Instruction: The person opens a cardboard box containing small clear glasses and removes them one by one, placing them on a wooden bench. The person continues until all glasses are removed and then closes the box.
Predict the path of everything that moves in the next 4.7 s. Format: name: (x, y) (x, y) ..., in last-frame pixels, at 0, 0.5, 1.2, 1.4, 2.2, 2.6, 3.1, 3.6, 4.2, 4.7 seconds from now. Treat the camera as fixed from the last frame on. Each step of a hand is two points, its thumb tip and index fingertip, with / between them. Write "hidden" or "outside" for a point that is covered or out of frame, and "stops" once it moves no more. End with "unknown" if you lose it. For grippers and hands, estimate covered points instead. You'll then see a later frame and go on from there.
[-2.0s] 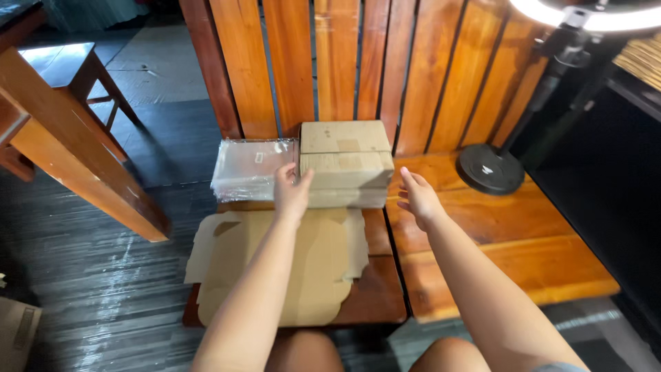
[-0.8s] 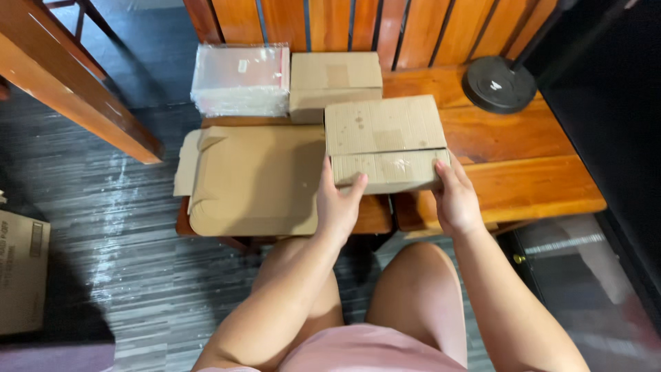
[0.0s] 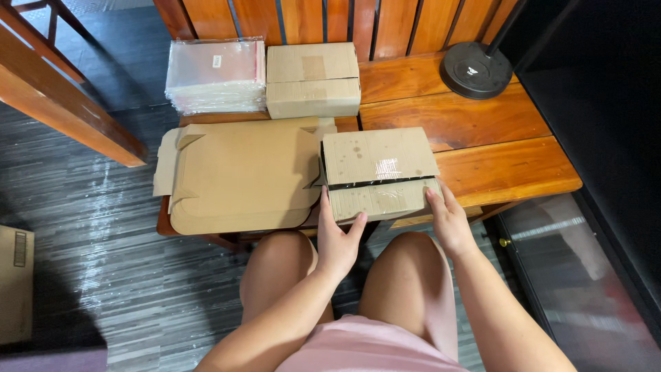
left hand: (363, 213)/(321, 186) (356, 209)/(321, 182) (360, 156)/(344, 128) (362, 181)/(358, 139) (337, 89)/(333, 70) (340, 105)/(329, 80) (341, 227)/(328, 203) (345, 205)/(336, 190) (333, 210)/(334, 194) (340, 267)/(337, 265)
right hand: (426, 188)/(431, 176) (434, 195)/(438, 180) (436, 195)/(439, 180) (436, 195)/(439, 181) (436, 193)/(439, 177) (435, 193)/(442, 177) (437, 196)/(441, 182) (436, 188)/(438, 180) (451, 190)/(442, 179) (451, 250)/(461, 250)

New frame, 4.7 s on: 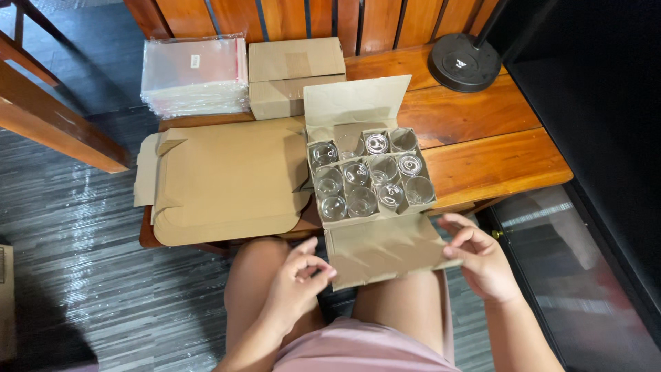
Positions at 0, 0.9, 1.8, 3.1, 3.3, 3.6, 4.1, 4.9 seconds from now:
small clear glass: (418, 190) (418, 190) (419, 191) (426, 187) (443, 171) (488, 148) (524, 117) (520, 84)
left hand: (332, 274)/(329, 273) (338, 274)/(340, 272) (409, 205)/(406, 191) (419, 196)/(412, 175) (443, 182)/(438, 155) (488, 156)/(485, 127) (519, 129)/(511, 111) (516, 111)/(513, 86)
right hand: (445, 252)/(456, 252) (425, 249)/(427, 244) (430, 206)/(432, 180) (427, 205)/(432, 172) (447, 189)/(454, 156) (484, 167)/(503, 132) (509, 133)/(538, 110) (509, 92)/(535, 78)

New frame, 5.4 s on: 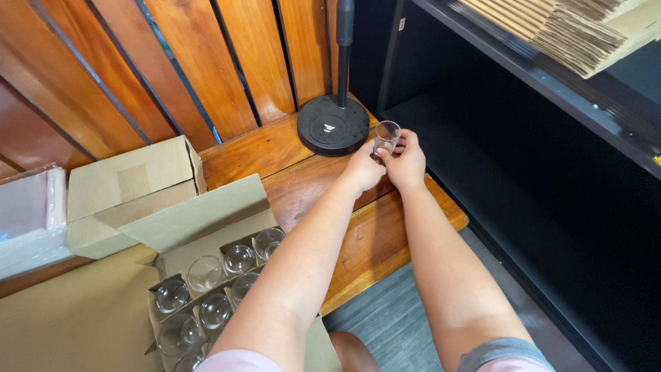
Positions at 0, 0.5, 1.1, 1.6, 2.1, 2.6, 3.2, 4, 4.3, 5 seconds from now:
small clear glass: hidden (260, 333) (260, 333) (261, 328) (259, 330) (261, 330) (260, 334) (317, 322) (340, 281) (362, 195)
left hand: (389, 171)/(383, 141) (336, 182)/(328, 154) outside/(234, 349) (245, 360)/(238, 335) (243, 358)/(236, 332) (247, 357)/(237, 332) (236, 350)/(239, 333) (301, 340)/(328, 332) (349, 298)/(333, 268) (371, 211)/(356, 186)
right hand: (377, 151)/(396, 132) (378, 184)/(393, 166) (263, 371)/(254, 334) (261, 363)/(260, 319) (261, 362)/(259, 317) (265, 360)/(261, 314) (255, 367)/(259, 320) (318, 358)/(343, 299) (335, 317)/(364, 275) (357, 214)/(376, 192)

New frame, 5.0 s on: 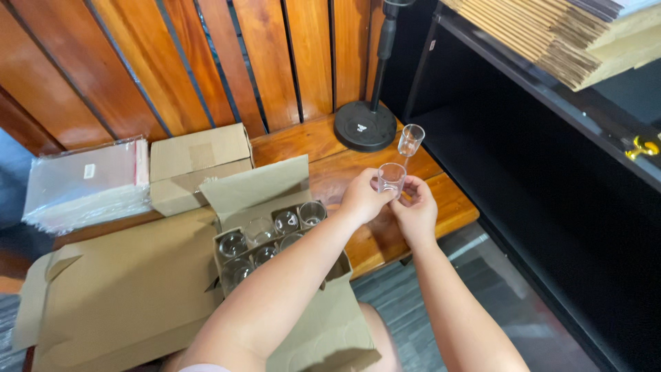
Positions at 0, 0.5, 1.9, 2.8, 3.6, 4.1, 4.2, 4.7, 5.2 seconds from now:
small clear glass: (389, 181) (388, 159) (394, 144) stops
left hand: (396, 193)/(385, 173) (395, 168)/(385, 151) (382, 176)/(372, 165) (256, 309)/(254, 286) (264, 309)/(260, 280) (266, 308)/(260, 279) (266, 307)/(260, 278) (269, 305)/(260, 277) (271, 301)/(259, 270)
right hand: (385, 195)/(402, 177) (386, 169)/(400, 156) (388, 169)/(396, 168) (290, 307)/(284, 276) (289, 306)/(285, 270) (288, 306)/(284, 269) (287, 305)/(284, 270) (298, 292)/(286, 266) (277, 306)/(278, 264)

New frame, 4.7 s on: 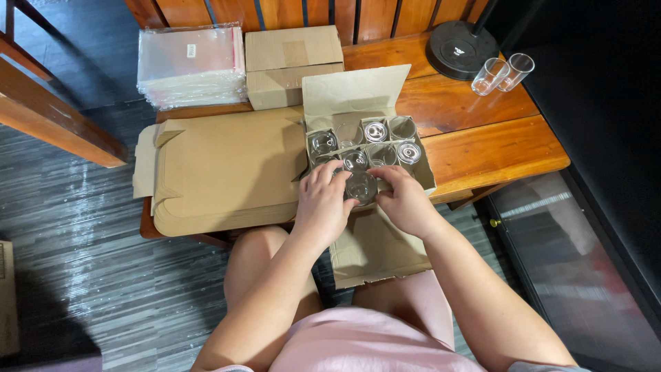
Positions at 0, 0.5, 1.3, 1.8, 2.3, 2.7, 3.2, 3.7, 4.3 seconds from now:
small clear glass: (360, 187) (367, 182) (386, 182) (428, 163) (474, 130) (484, 91) (469, 76) (468, 72) (470, 68)
left hand: (354, 203)/(348, 177) (364, 196)/(356, 166) (387, 200)/(375, 163) (429, 179)/(425, 140) (473, 144)/(471, 113) (487, 107)/(484, 79) (475, 88)/(465, 69) (475, 82)/(461, 69) (478, 78)/(459, 72)
right hand: (380, 198)/(371, 173) (368, 202)/(373, 165) (381, 208)/(397, 160) (419, 187)/(443, 145) (461, 145)/(487, 123) (473, 106)/(501, 87) (463, 91)/(483, 73) (465, 89)/(483, 75) (467, 88)/(484, 76)

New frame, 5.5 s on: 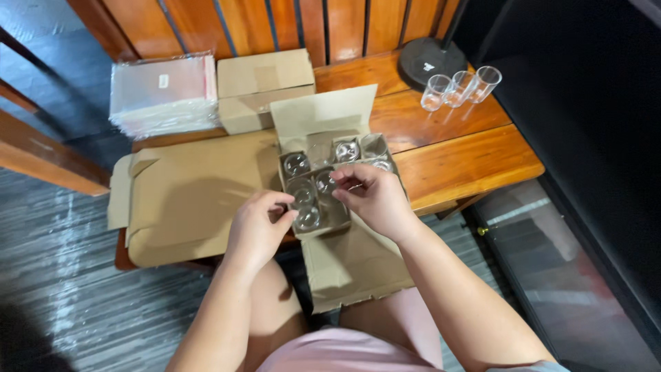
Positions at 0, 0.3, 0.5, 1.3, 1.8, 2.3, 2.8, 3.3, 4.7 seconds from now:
small clear glass: (307, 218) (307, 218) (306, 218) (306, 215) (306, 214) (309, 216) (309, 208) (334, 188) (423, 121)
left hand: (295, 214)/(292, 201) (295, 233)/(293, 217) (295, 233)/(293, 216) (300, 228)/(295, 207) (301, 229)/(294, 207) (302, 232)/(296, 209) (304, 222)/(298, 197) (334, 198)/(320, 172) (428, 137)/(414, 118)
right hand: (336, 195)/(336, 176) (323, 222)/(316, 200) (320, 226)/(315, 205) (318, 229)/(317, 203) (315, 231)/(315, 202) (314, 233)/(312, 204) (312, 229)/(315, 195) (333, 208)/(347, 173) (412, 142)/(434, 122)

